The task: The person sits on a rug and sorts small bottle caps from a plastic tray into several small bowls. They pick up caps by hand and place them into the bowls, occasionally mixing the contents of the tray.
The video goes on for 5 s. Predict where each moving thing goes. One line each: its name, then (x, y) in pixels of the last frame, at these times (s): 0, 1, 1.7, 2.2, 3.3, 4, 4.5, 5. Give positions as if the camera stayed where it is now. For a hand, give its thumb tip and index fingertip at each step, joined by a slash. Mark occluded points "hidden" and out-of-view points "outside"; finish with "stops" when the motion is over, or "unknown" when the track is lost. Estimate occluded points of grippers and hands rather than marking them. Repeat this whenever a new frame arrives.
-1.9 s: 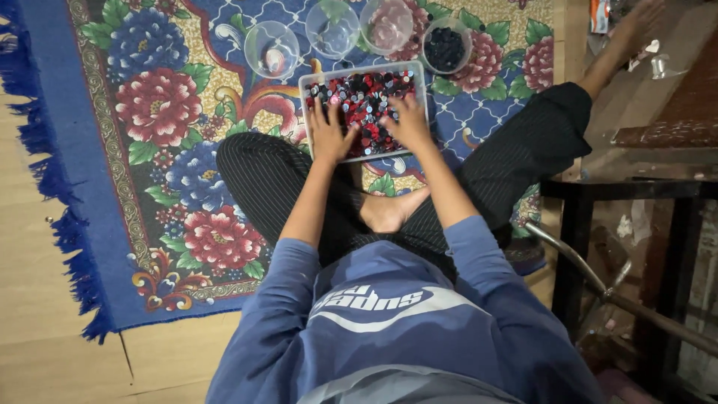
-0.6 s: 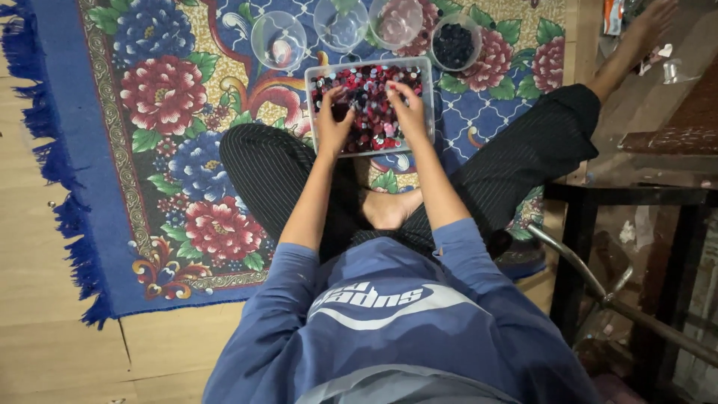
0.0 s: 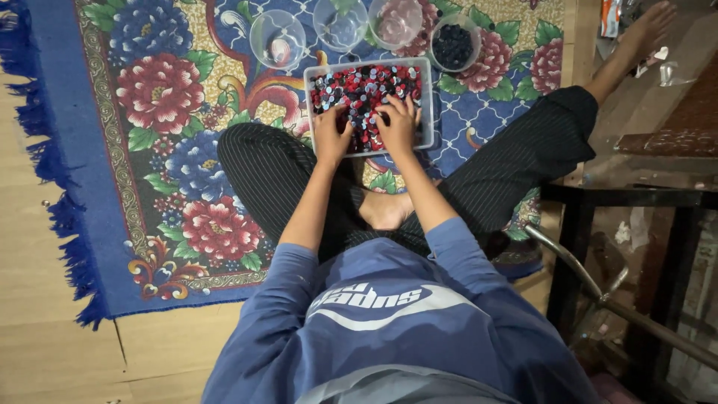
small dark cap: hidden hidden (364, 119) (366, 120) (380, 117) (383, 117) (385, 113) (370, 127)
left hand: (351, 124)/(345, 108) (360, 126)/(360, 122) (360, 121)/(364, 113) (362, 124)/(368, 113) (354, 124)/(351, 114) (353, 125)/(350, 117) (354, 121)/(354, 118) (368, 132)/(371, 128)
right hand: (373, 115)/(376, 109) (373, 112)/(377, 111) (366, 121)/(366, 114) (364, 124)/(367, 117) (378, 130)/(379, 113) (383, 121)/(380, 114) (388, 120)/(383, 111) (372, 132)/(369, 125)

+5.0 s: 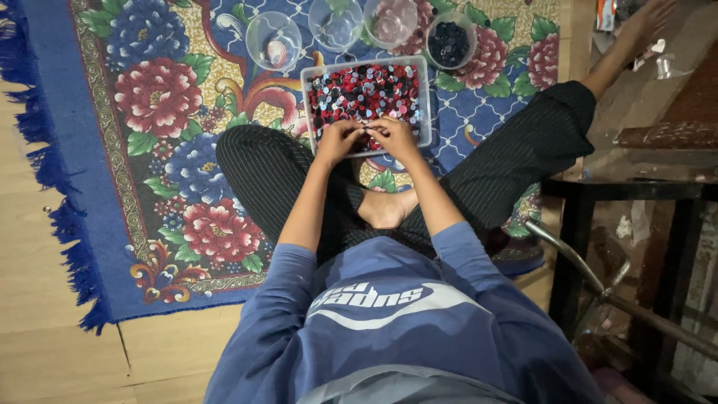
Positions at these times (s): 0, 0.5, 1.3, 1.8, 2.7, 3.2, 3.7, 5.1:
small dark cap: (366, 127) (374, 121) (417, 81) hidden hidden hidden hidden hidden
left hand: (364, 132)/(367, 128) (352, 118)/(344, 112) (347, 116)/(346, 111) (352, 116)/(355, 110) (343, 118)/(340, 108) (332, 115)/(334, 111) (342, 128)/(340, 118) (352, 104)/(347, 96)
right hand: (368, 131)/(365, 125) (374, 123)/(374, 117) (415, 78)/(414, 78) (370, 110)/(373, 95) (361, 127)/(360, 118) (365, 122)/(362, 118) (364, 121)/(362, 117) (360, 123)/(361, 119)

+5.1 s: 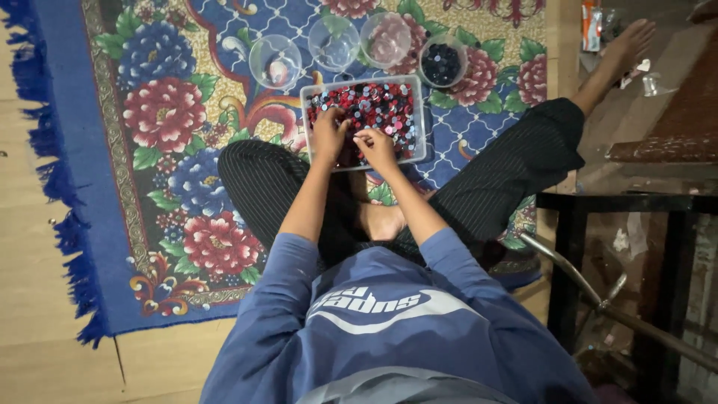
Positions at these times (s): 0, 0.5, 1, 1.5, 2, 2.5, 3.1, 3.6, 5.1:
small dark cap: (357, 137) (355, 135) (354, 135) (355, 136) (354, 134) (355, 135) (372, 123) (411, 93) hidden
left hand: (348, 119)/(344, 112) (348, 124)/(347, 117) (353, 138)/(352, 131) (355, 138)/(355, 132) (353, 134)/(355, 130) (355, 136)/(356, 131) (354, 132)/(352, 129) (347, 131)/(342, 125) (357, 142)/(353, 136)
right hand: (356, 138)/(356, 133) (357, 138)/(356, 132) (356, 137)/(357, 133) (358, 135)/(358, 130) (359, 136)/(357, 131) (358, 137)/(357, 129) (370, 122)/(371, 121) (401, 97)/(418, 83) (361, 145)/(370, 141)

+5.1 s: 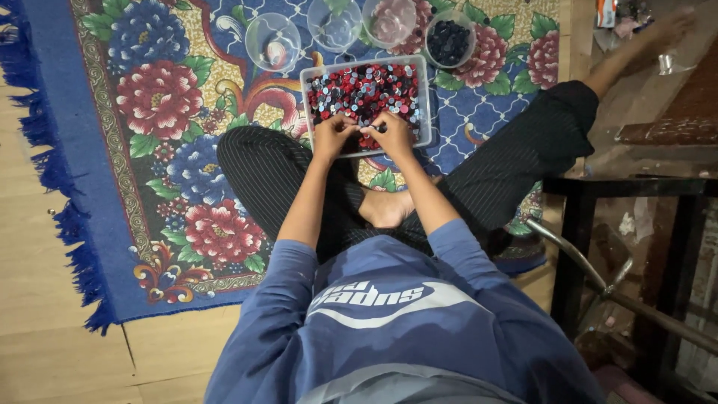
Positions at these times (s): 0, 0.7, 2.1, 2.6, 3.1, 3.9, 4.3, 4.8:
small dark cap: (360, 128) (368, 132) (362, 129) (416, 79) hidden hidden hidden hidden
left hand: (361, 127)/(357, 121) (367, 136)/(372, 131) (362, 133)/(366, 129) (347, 116)/(347, 112) (356, 106)/(351, 100) (357, 117)/(355, 111) (353, 118)/(357, 113) (358, 123)/(360, 114)
right hand: (365, 130)/(375, 127) (357, 141)/(375, 139) (364, 133)/(363, 125) (413, 73)/(416, 73) (409, 99)/(418, 90) (392, 111)/(396, 102) (354, 124)/(356, 113) (359, 123)/(360, 116)

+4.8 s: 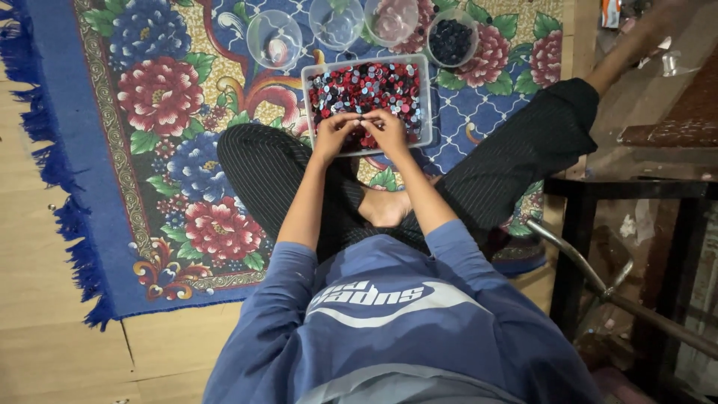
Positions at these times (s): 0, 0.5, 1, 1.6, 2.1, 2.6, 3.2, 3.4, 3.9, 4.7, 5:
small dark cap: (360, 118) (389, 100) (417, 82) hidden hidden hidden hidden hidden hidden hidden hidden
left hand: (361, 122)/(363, 113) (359, 120)/(352, 104) (356, 116)/(333, 89) (372, 149)/(344, 121) (379, 136)/(352, 107) (353, 123)/(349, 106) (340, 116)/(340, 108) (348, 108)/(342, 98) (349, 101)/(347, 98) (343, 112)/(343, 105) (363, 126)/(367, 118)
right hand: (363, 122)/(363, 115) (386, 97)/(390, 94) (414, 86)/(417, 80) (369, 140)/(388, 123) (361, 110)/(371, 107) (382, 109)/(388, 93) (380, 116)/(379, 112) (380, 116)/(379, 112) (381, 117)/(379, 114) (380, 118)/(379, 113) (369, 126)/(366, 113)

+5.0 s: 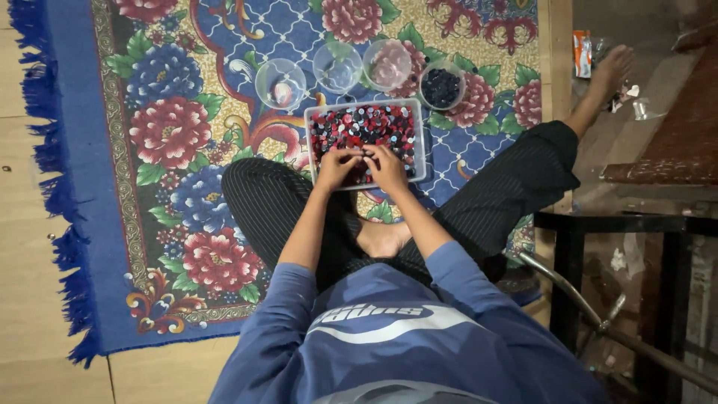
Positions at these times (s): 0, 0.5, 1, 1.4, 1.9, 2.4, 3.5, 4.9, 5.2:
small dark cap: (362, 154) (366, 157) (367, 155) (374, 152) (443, 94) hidden hidden hidden hidden
left hand: (360, 158)/(364, 151) (359, 153)/(361, 145) (348, 132)/(347, 128) (346, 149)/(342, 147) (350, 151)/(347, 147) (357, 158)/(358, 151) (352, 138)/(351, 135) (362, 153)/(363, 148) (349, 145)/(346, 141)
right hand: (366, 158)/(363, 146) (366, 158)/(366, 153) (367, 159)/(367, 154) (371, 154)/(371, 149) (438, 94)/(454, 86) (360, 159)/(359, 151) (364, 158)/(365, 154) stops

